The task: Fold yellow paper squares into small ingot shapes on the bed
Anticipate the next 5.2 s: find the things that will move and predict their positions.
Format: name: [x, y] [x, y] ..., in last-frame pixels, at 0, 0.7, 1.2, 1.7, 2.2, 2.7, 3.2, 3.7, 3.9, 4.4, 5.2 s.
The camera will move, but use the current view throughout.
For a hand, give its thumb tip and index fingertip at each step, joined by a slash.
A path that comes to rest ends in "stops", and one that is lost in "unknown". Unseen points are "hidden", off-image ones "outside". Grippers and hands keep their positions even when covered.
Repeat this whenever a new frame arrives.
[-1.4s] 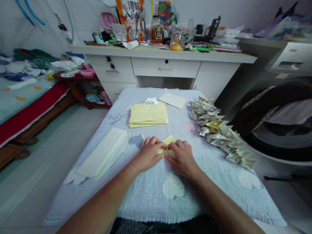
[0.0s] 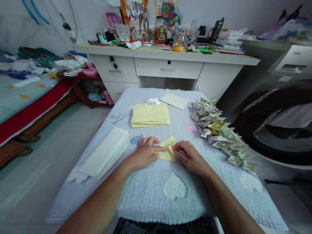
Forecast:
left hand: [158, 155]/[167, 151] [164, 156]/[166, 148] [160, 148]/[157, 133] [162, 150]/[166, 147] [160, 152]/[164, 154] [161, 154]/[163, 156] [163, 156]/[163, 156] [163, 156]/[166, 151] stops
right hand: [178, 154]/[174, 151] [177, 154]/[174, 153] [174, 152]/[173, 152] [170, 158]/[169, 159] [169, 156]/[170, 156] [169, 155]/[171, 156] [169, 155]/[171, 156] [173, 152]/[175, 154] stops

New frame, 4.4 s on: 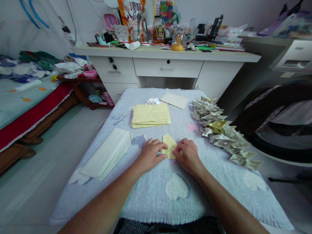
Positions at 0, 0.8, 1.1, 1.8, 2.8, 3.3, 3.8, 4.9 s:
left hand: [167, 157]/[168, 150] [166, 156]/[168, 150] [167, 156]/[168, 150] [164, 156]/[168, 150] [162, 156]/[162, 150] [162, 157]/[162, 154] [163, 157]/[163, 153] [164, 155]/[164, 150]
right hand: [174, 151]/[176, 154] [173, 152]/[176, 153] [169, 153]/[176, 150] [172, 156]/[178, 144] [167, 145]/[170, 146] stops

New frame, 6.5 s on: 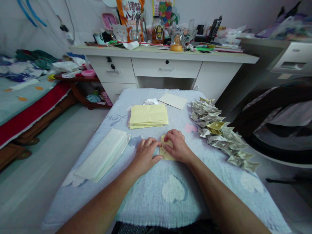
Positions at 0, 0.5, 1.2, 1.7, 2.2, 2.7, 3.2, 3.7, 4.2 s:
left hand: [161, 156]/[161, 147] [160, 156]/[158, 145] [160, 156]/[158, 143] [160, 153]/[156, 146] [159, 155]/[159, 142] [163, 158]/[159, 148] [162, 156]/[158, 149] [162, 156]/[162, 151] [162, 144]/[159, 140]
right hand: [164, 145]/[165, 141] [158, 148]/[164, 133] [162, 137]/[168, 130] [159, 146]/[165, 131] [159, 146]/[165, 131] [167, 143]/[167, 136] [169, 146]/[166, 141] [168, 144]/[167, 137] [170, 135]/[173, 136]

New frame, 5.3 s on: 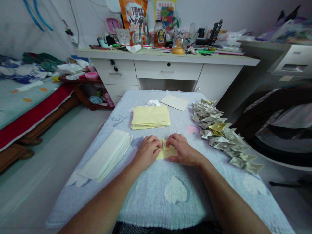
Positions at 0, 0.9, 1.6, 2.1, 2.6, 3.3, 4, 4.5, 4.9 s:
left hand: [160, 150]/[163, 148] [159, 160]/[164, 150] [159, 153]/[161, 156] [158, 149]/[156, 153] [153, 148]/[153, 148] [160, 152]/[157, 151] [151, 152]/[153, 147] [150, 153]/[155, 149] [157, 151]/[158, 148]
right hand: [169, 160]/[167, 148] [172, 157]/[165, 149] [169, 152]/[169, 154] [172, 151]/[174, 153] [175, 148]/[178, 149] [164, 150]/[168, 150] [179, 151]/[177, 135] [172, 155]/[172, 146] [172, 148]/[173, 145]

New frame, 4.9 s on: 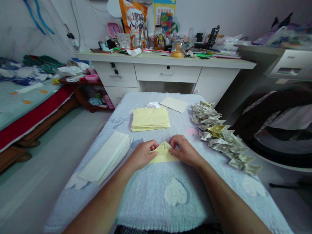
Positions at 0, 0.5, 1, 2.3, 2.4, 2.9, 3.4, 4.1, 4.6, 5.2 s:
folded yellow paper sheet: [164, 153] [171, 139] [168, 141] [165, 143] stops
left hand: [157, 153]/[158, 150] [167, 150]/[166, 141] [162, 149]/[159, 131] [156, 145]/[155, 147] [156, 145]/[155, 147] [156, 145]/[154, 147] [155, 145]/[153, 147] [155, 148]/[162, 149] [160, 147]/[159, 148] [153, 147]/[153, 147]
right hand: [171, 150]/[172, 147] [167, 146]/[165, 142] [177, 145]/[175, 143] [175, 144]/[176, 147] [176, 144]/[177, 146] [176, 143]/[178, 146] [176, 142]/[178, 146] [177, 143]/[176, 140] [163, 145]/[169, 144] [171, 145]/[177, 139]

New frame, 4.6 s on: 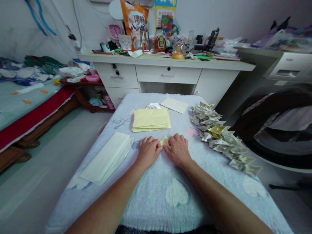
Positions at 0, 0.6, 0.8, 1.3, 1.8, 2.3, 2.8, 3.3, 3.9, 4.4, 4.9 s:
folded yellow paper sheet: [164, 142] [165, 144] [166, 144] [167, 144] [164, 141] [166, 137] [166, 143] [164, 149] [164, 149] [166, 148] [162, 152]
left hand: [161, 147]/[160, 148] [154, 148]/[154, 147] [153, 148]/[154, 147] [154, 150]/[163, 146] [160, 147]/[161, 138] [166, 147]/[160, 134] [165, 150]/[163, 135] [163, 150]/[166, 136] [165, 146]/[164, 138] [159, 145]/[162, 139] [162, 143]/[160, 139]
right hand: [164, 145]/[169, 144] [172, 145]/[178, 140] [178, 145]/[182, 138] [176, 147]/[174, 141] [170, 143]/[170, 144] [168, 146]/[169, 146] [167, 149]/[166, 143] [170, 151]/[167, 145] [171, 150]/[165, 144] [173, 149]/[166, 144] [170, 152]/[165, 142]

